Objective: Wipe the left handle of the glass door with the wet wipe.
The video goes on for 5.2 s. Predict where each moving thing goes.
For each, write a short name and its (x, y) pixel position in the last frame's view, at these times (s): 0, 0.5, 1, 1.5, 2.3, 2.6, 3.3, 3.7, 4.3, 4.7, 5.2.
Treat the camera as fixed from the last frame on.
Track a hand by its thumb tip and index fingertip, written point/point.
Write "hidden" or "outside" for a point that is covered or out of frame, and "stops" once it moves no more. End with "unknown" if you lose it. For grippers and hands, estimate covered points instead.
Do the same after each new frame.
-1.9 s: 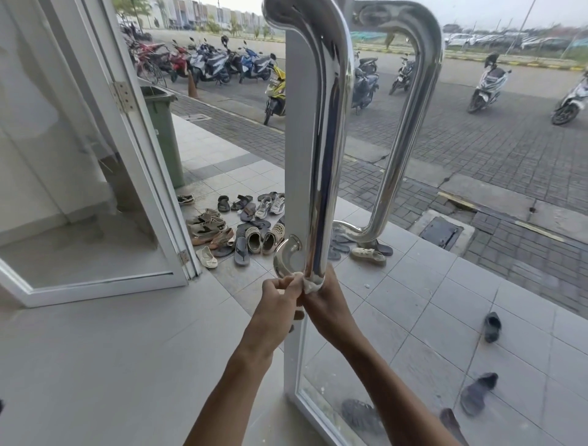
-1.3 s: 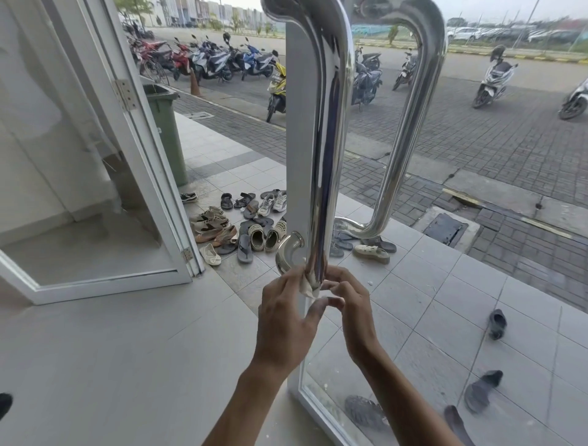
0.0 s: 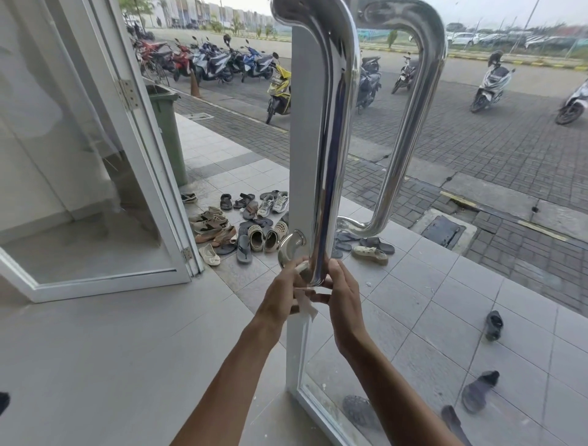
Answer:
white wet wipe: (304, 296) (300, 270) (296, 266) (293, 252) (293, 252) (292, 249) (288, 252) (295, 249) (298, 241) (293, 260) (313, 281)
left hand: (306, 262)/(327, 270) (290, 256)/(297, 255) (292, 254)/(305, 279) (280, 232)/(299, 256) (300, 247)/(301, 272) (301, 248)/(298, 261) (302, 242)/(298, 249) (306, 250)/(301, 255) (296, 231)/(291, 235) (281, 243)/(311, 278) (301, 252)/(335, 304)
right hand: (330, 262)/(308, 266) (335, 256)/(306, 267) (334, 255)/(305, 268) (327, 252)/(306, 266) (324, 250)/(312, 256) (328, 250)/(313, 257) (334, 252)/(320, 267) (333, 258)/(321, 267) (325, 262)/(316, 271) (323, 266)/(306, 268) (318, 263)/(308, 285)

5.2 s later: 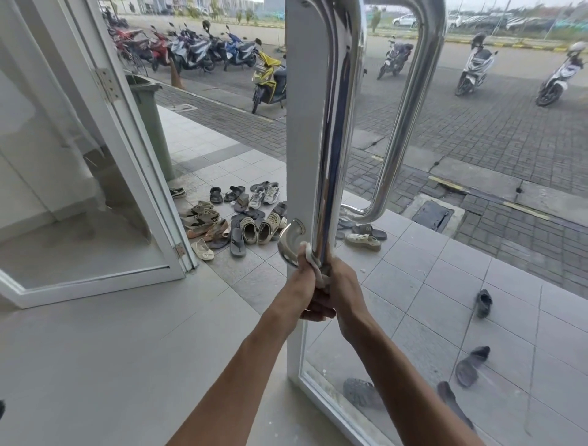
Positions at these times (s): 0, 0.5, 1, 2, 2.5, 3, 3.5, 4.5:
white wet wipe: (316, 269) (315, 270) (313, 268) (300, 234) (307, 195) (349, 196) (345, 227) (329, 206)
left hand: (303, 241)/(339, 292) (293, 237)/(312, 283) (300, 240)/(338, 294) (276, 230)/(292, 253) (292, 217)/(318, 236) (302, 217)/(332, 222) (295, 212)/(339, 216) (285, 200)/(320, 203)
right hand: (320, 251)/(312, 274) (338, 247)/(336, 237) (321, 285)/(319, 284) (337, 225)/(304, 240) (338, 200)/(338, 174) (359, 181)/(359, 166) (323, 222)/(338, 206) (319, 198)/(346, 189)

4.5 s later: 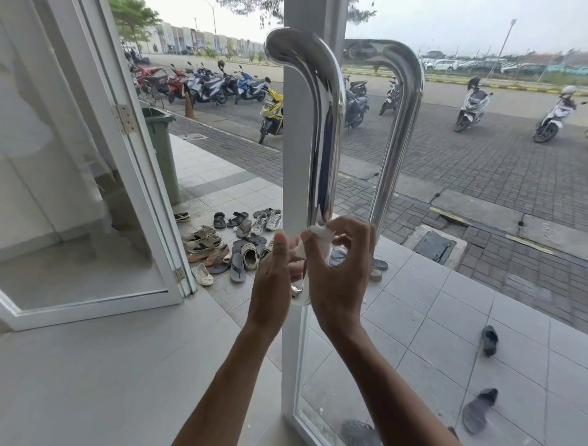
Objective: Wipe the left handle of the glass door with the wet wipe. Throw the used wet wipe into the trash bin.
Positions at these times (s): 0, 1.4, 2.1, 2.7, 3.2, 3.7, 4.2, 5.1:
white wet wipe: (317, 240) (278, 31) (247, 243) (210, 313) outside outside hidden hidden
left hand: (276, 233)/(311, 236) (189, 121)/(234, 122) (248, 229)/(263, 239) (228, 299)/(218, 309) outside outside unknown
right hand: (308, 232)/(332, 225) (249, 73)/(229, 56) (254, 223)/(252, 217) (228, 299)/(223, 293) outside outside unknown

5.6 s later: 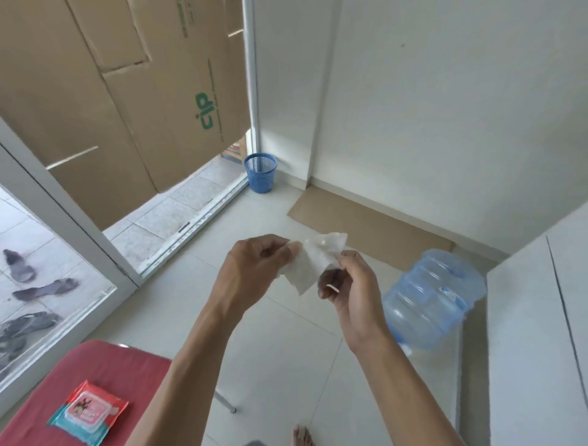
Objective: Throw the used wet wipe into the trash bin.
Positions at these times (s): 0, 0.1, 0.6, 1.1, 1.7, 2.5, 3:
white wet wipe: (312, 259) (320, 234) (307, 144) (292, 95) (281, 83) (270, 105) (264, 148)
left hand: (297, 243)/(300, 253) (305, 217)/(309, 227) (292, 130)/(299, 132) (277, 87)/(282, 89) (276, 80)/(283, 75) (264, 105)/(267, 106) (258, 141)/(255, 144)
right hand: (334, 258)/(328, 262) (345, 235)/(336, 233) (325, 143)/(325, 141) (310, 96)/(306, 97) (281, 86)/(281, 84) (275, 105)/(274, 105) (267, 147)/(266, 149)

